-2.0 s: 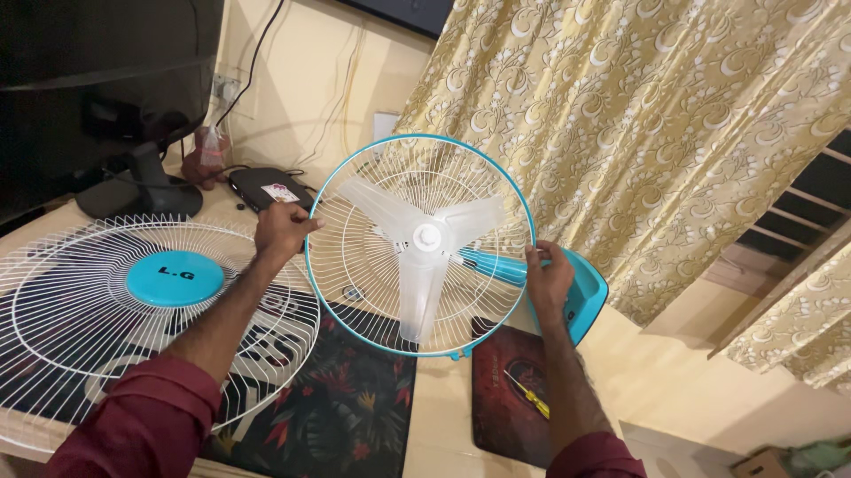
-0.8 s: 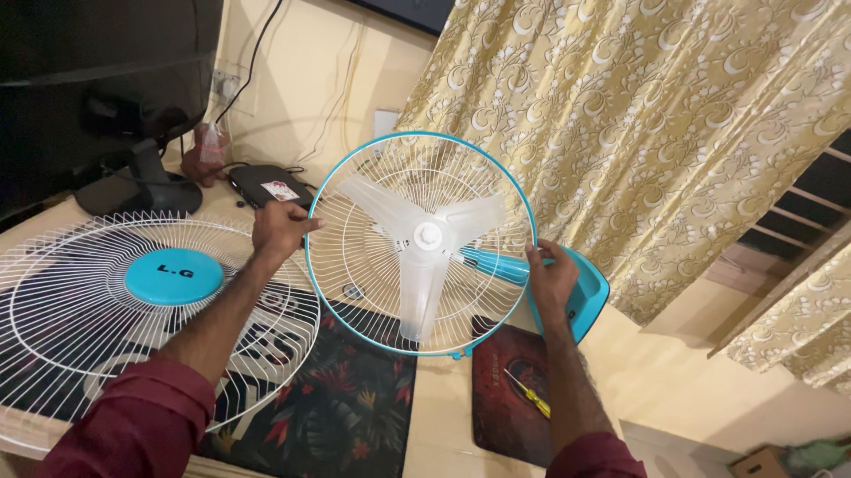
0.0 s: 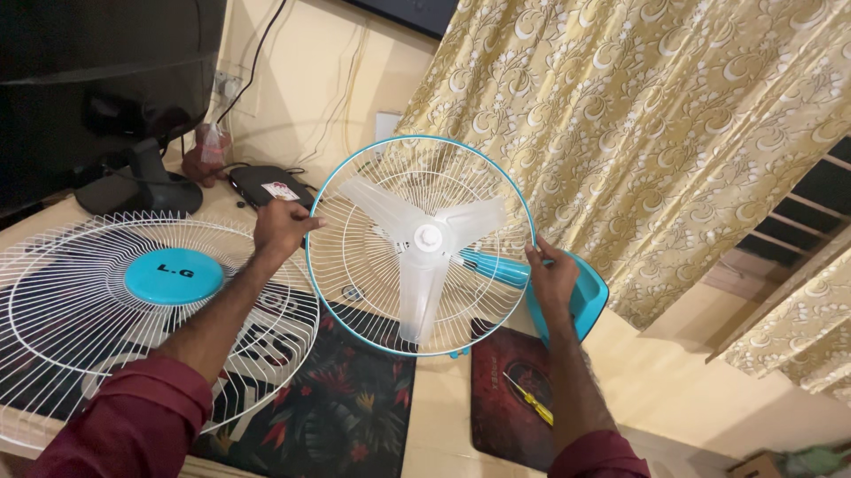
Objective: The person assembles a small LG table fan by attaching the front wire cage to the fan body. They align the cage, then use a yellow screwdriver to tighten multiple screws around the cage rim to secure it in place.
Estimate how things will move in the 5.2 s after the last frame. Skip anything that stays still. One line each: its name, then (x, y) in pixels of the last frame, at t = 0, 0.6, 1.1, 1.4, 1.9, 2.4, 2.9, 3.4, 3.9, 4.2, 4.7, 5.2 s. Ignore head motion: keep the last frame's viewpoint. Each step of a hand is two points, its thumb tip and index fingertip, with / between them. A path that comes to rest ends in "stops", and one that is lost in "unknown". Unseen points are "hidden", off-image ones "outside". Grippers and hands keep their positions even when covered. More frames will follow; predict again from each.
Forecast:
yellow screwdriver: (529, 398) (529, 398) (529, 398) (529, 398) (529, 398) (529, 398) (529, 398) (522, 387) (495, 367) (487, 366) (482, 364) (487, 350)
left hand: (326, 221)/(310, 223) (320, 231)/(310, 225) (312, 245)/(302, 228) (313, 246)/(299, 230) (327, 258)/(299, 230) (447, 368)/(447, 361) (441, 363)/(446, 355) (442, 360)/(451, 355) (432, 362)/(446, 357) stops
right hand: (527, 247)/(541, 233) (526, 265)/(533, 262) (498, 312)/(509, 309) (480, 330)/(484, 329) (480, 330)/(491, 329) (484, 332)/(494, 329) (491, 330)/(495, 331) (529, 389)/(531, 379) (504, 369)/(497, 358) (498, 370)/(492, 359) (495, 366)/(488, 353) (505, 343)/(512, 332)

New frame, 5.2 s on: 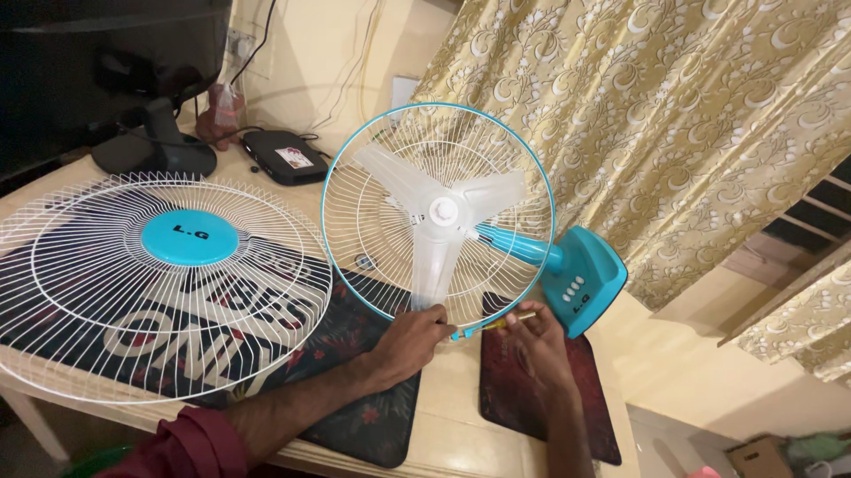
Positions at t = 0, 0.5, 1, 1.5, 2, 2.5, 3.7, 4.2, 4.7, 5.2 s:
turquoise plastic rim ring: (439, 219) (438, 217) (437, 217) (436, 217) (438, 217) (437, 217) (435, 218) (434, 242) (439, 238) (453, 221)
yellow screwdriver: (501, 323) (499, 326) (499, 327) (498, 329) (501, 330) (500, 329) (497, 325) (511, 325) (498, 343) (500, 333)
left hand: (435, 338)/(455, 330) (433, 336)/(452, 329) (432, 335)/(451, 329) (432, 335)/(452, 329) (431, 336)/(452, 328) (432, 334)/(451, 329) (430, 336)/(449, 329) (430, 337)/(442, 329) (436, 352)/(441, 342) (427, 290)/(419, 266)
right hand: (511, 319)/(518, 309) (512, 319)/(512, 311) (512, 323)/(512, 314) (513, 325)/(509, 314) (513, 325)/(509, 313) (511, 325)/(509, 313) (516, 313)/(512, 313) (537, 318)/(528, 315) (513, 305)/(505, 308) (523, 287)/(517, 277)

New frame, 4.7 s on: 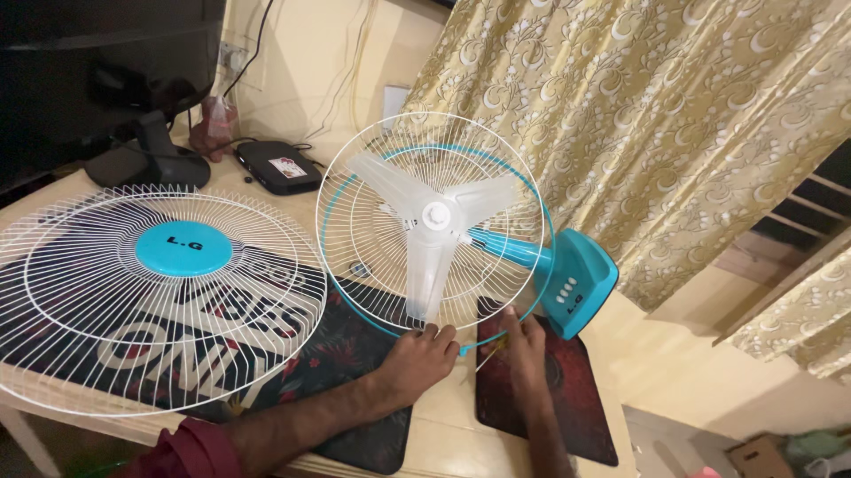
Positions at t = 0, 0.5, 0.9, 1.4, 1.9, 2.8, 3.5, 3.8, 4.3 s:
turquoise plastic rim ring: (436, 247) (449, 230) (433, 223) (426, 235) (434, 227) (430, 253) (430, 267) stops
yellow screwdriver: (496, 351) (498, 341) (508, 336) (500, 350) (456, 341) (484, 336) (470, 373) (466, 374) (463, 379)
left hand: (435, 361)/(440, 351) (424, 299)/(417, 276) (312, 197)/(323, 214) (320, 219)/(313, 204) (427, 341)/(432, 304) (417, 348)/(426, 324) (425, 345)/(438, 330) (421, 340)/(445, 324) (417, 346)/(453, 327)
right hand: (511, 312)/(503, 316) (520, 294)/(514, 284) (523, 279)/(514, 273) (515, 291)/(516, 284) (480, 301)/(482, 303) (505, 327)/(507, 317) (468, 325)/(469, 330) (463, 326)/(458, 333) (461, 327)/(454, 333)

